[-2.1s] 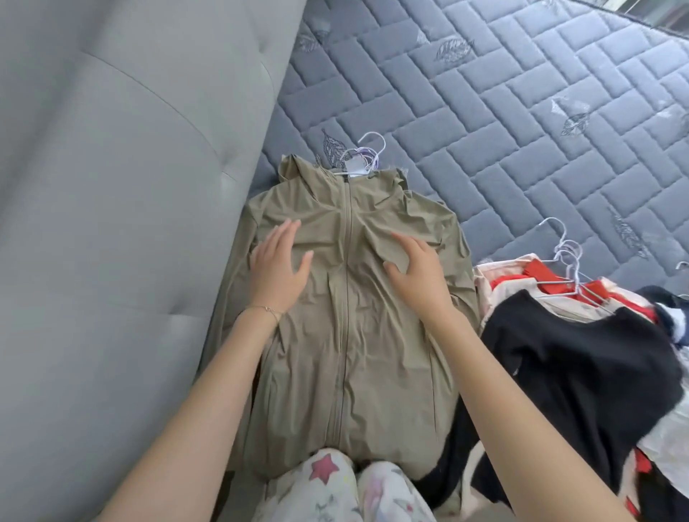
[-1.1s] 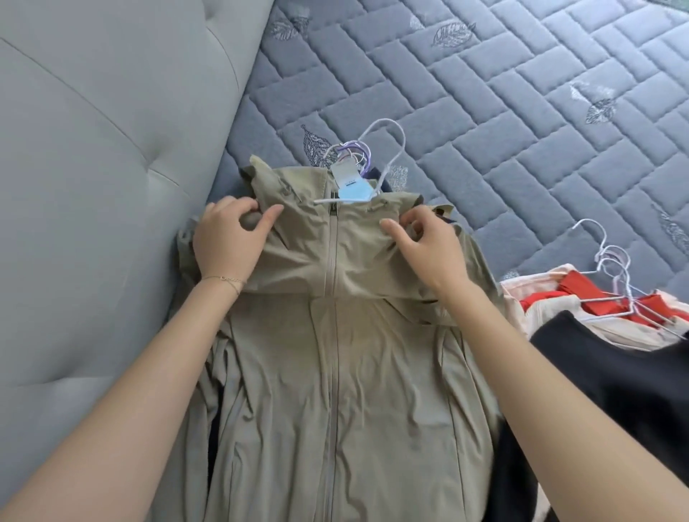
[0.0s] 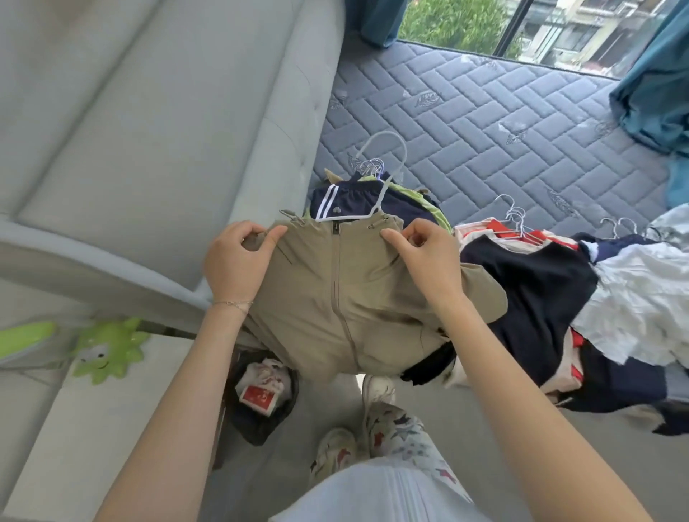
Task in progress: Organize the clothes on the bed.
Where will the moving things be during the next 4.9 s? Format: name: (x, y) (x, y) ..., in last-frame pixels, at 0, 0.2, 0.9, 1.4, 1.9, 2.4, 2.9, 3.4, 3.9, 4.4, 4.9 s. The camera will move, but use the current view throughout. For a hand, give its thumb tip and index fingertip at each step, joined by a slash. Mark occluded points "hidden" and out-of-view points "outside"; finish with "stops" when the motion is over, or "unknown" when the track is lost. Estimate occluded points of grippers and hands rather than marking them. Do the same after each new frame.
khaki zip jacket on hanger: (344, 301) (341, 316) (406, 365) (542, 371) (660, 363) (614, 289) (522, 291) (512, 299) (523, 297) stops
left hand: (281, 226)/(267, 242) (270, 241)/(254, 255) (362, 265)/(333, 275) (568, 286)/(523, 298) outside/(646, 296) (614, 194)/(597, 199) (513, 214)/(504, 217) (499, 232)/(494, 220) (516, 235)/(511, 216) (418, 230)/(409, 210) (356, 220)/(349, 202)
right hand: (386, 231)/(408, 252) (387, 255)/(412, 282) (511, 307)/(533, 345) outside outside outside (573, 229)/(571, 224) (550, 242)/(549, 228) (580, 235)/(574, 217) (486, 233)/(481, 212) (419, 220)/(422, 203)

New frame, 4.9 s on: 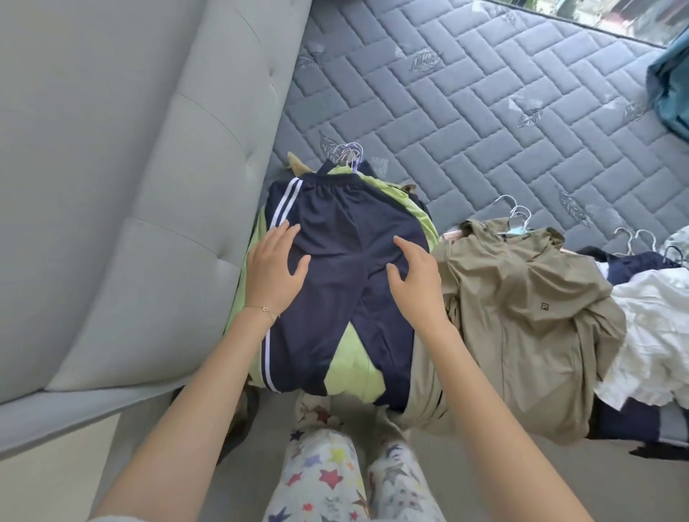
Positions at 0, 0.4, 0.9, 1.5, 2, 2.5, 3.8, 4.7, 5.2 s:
navy striped pants on hanger: (339, 274) (339, 274) (339, 274) (337, 272) (328, 292) (329, 350) outside outside outside
left hand: (305, 256)/(297, 228) (299, 229)/(291, 206) (310, 208)/(302, 184) (306, 195)/(295, 192) (288, 226)/(278, 229) (266, 277)/(245, 274) outside outside outside
right hand: (392, 264)/(398, 236) (378, 239)/(384, 216) (361, 208)/(369, 191) (360, 200)/(367, 201) (364, 234)/(375, 248) (392, 301)/(399, 307) outside outside outside

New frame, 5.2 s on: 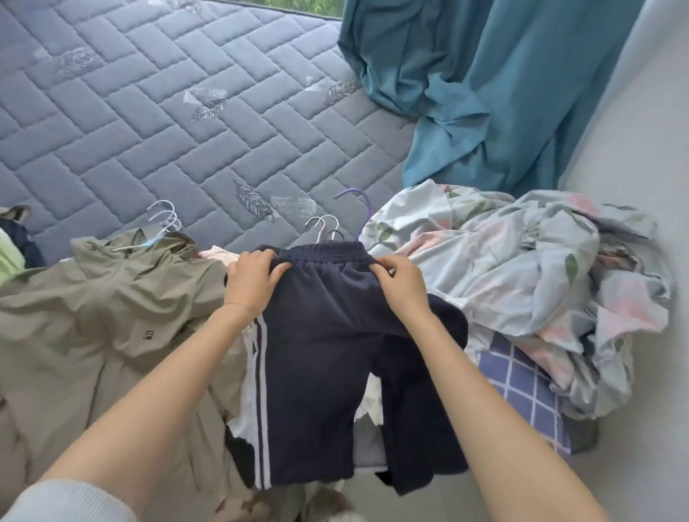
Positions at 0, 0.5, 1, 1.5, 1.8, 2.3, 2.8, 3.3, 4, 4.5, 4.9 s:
lime green hooded jacket on hanger: (9, 258) (9, 258) (9, 258) (9, 258) (9, 258) (9, 258) (9, 258) (9, 258) (9, 258) (90, 353) (72, 354)
left hand: (284, 259)/(269, 267) (280, 269)/(273, 257) (242, 291)/(232, 256) outside outside unknown
right hand: (373, 266)/(371, 270) (354, 271)/(352, 264) (333, 280)/(330, 252) (136, 445)/(139, 366) outside unknown

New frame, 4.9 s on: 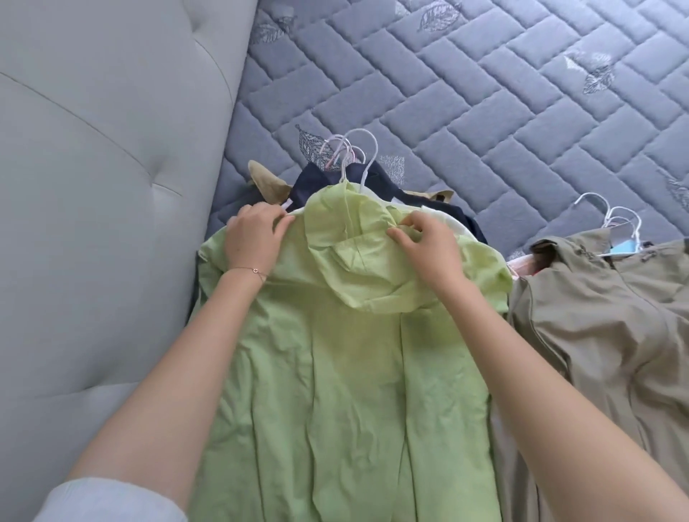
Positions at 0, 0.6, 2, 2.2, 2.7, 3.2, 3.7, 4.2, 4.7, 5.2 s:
lime green hooded jacket on hanger: (350, 355) (348, 496) outside outside outside outside (604, 409) (633, 394) stops
left hand: (288, 215)/(281, 217) (65, 408)/(79, 401) unknown
right hand: (390, 228)/(401, 233) (527, 411)/(582, 465) unknown

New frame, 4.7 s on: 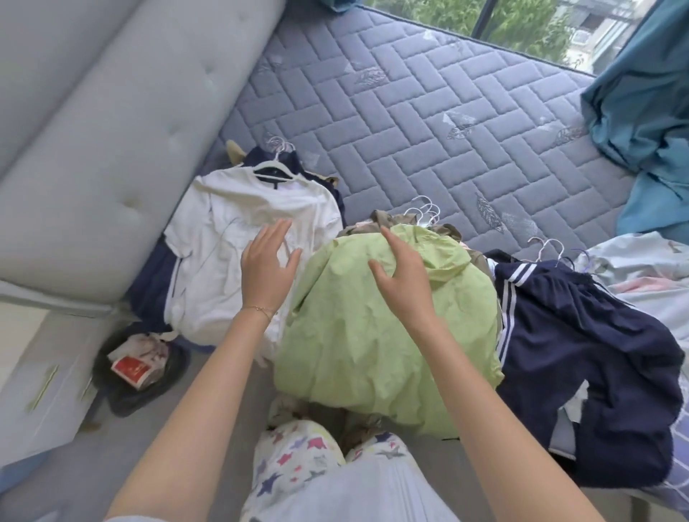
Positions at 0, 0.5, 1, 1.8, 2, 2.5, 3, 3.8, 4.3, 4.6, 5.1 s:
white T-shirt on hanger: (242, 248) (242, 248) (242, 248) (242, 248) (249, 239) (234, 248) (142, 229) outside outside outside outside
left hand: (297, 249)/(289, 220) (179, 229)/(176, 202) (173, 192)/(174, 171) (246, 184)/(246, 166) (250, 178)/(248, 165) (229, 187)/(226, 184) (125, 154)/(122, 151) outside (41, 391)/(42, 385) (251, 462)/(259, 442) (417, 392)/(407, 394)
right hand: (372, 261)/(381, 228) (251, 230)/(264, 201) (238, 202)/(256, 182) (288, 187)/(296, 173) (288, 183)/(298, 173) (274, 183)/(282, 191) (193, 149)/(204, 166) (1, 331)/(17, 350) (221, 509)/(236, 494) outside (601, 493)/(588, 477)

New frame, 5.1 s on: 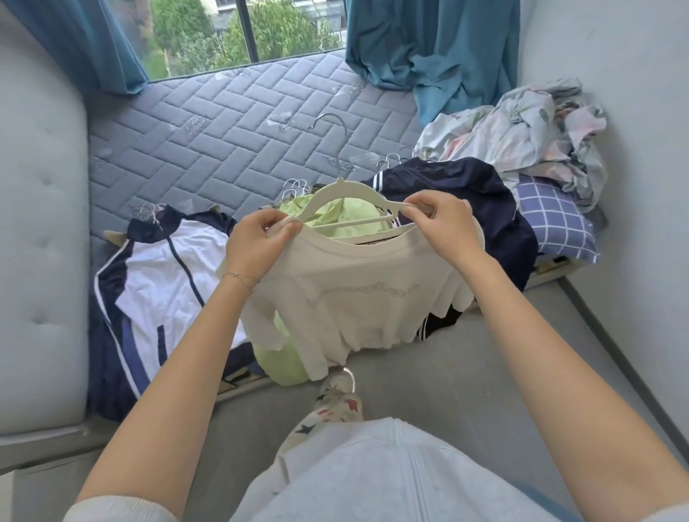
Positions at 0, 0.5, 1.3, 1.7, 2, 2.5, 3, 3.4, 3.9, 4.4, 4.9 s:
white T-shirt on hanger: (355, 296) (331, 242) (325, 263) stops
white and navy track jacket on hanger: (167, 296) (167, 296) (167, 296) (167, 296) (167, 296) (167, 296) (167, 296) (167, 296) (167, 296) (167, 296) (177, 284)
left hand: (298, 220)/(295, 227) (272, 177)/(271, 180) (277, 207)/(273, 209) (270, 209)/(266, 197) (239, 207)/(227, 192) (153, 277)/(135, 260) (49, 308)/(39, 290) (59, 277)/(51, 262) (116, 261)/(107, 249) (137, 249)/(127, 239) (134, 249)/(128, 243)
right hand: (406, 201)/(403, 203) (356, 155)/(355, 158) (326, 192)/(326, 192) (313, 195)/(311, 186) (290, 189)/(288, 175) (215, 239)/(207, 223) (125, 271)/(125, 251) (134, 253)/(135, 237) (162, 236)/(163, 223) (170, 234)/(176, 218) (172, 235)/(180, 226)

